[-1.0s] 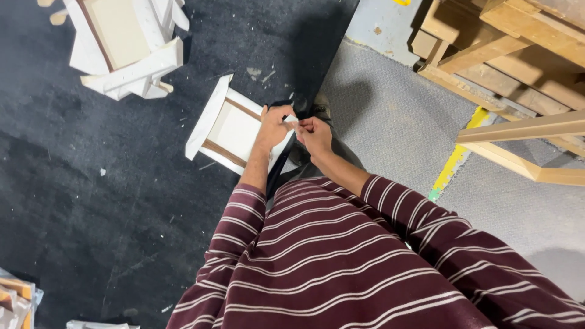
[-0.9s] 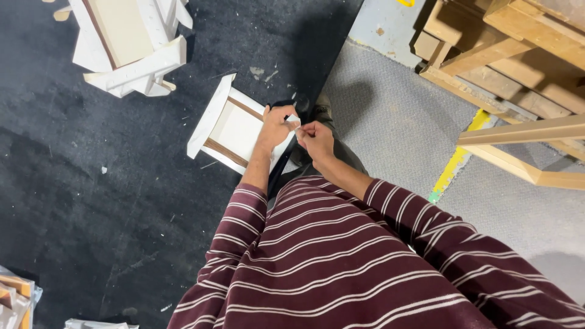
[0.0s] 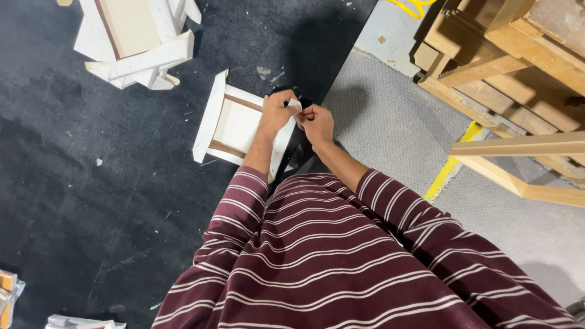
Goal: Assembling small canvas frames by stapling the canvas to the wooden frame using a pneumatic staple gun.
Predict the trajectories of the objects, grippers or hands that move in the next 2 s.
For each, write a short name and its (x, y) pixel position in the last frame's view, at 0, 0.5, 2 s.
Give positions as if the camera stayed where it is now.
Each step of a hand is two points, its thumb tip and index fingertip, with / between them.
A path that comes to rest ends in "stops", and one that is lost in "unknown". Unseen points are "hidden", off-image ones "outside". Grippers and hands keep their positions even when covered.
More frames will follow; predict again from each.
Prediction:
small white canvas on wooden frame: (242, 126) (238, 120) (229, 116)
left hand: (299, 106)/(297, 107) (285, 80)/(282, 80) (272, 71)/(270, 74)
right hand: (296, 115)/(299, 113) (288, 93)/(288, 88) (273, 119)/(270, 118)

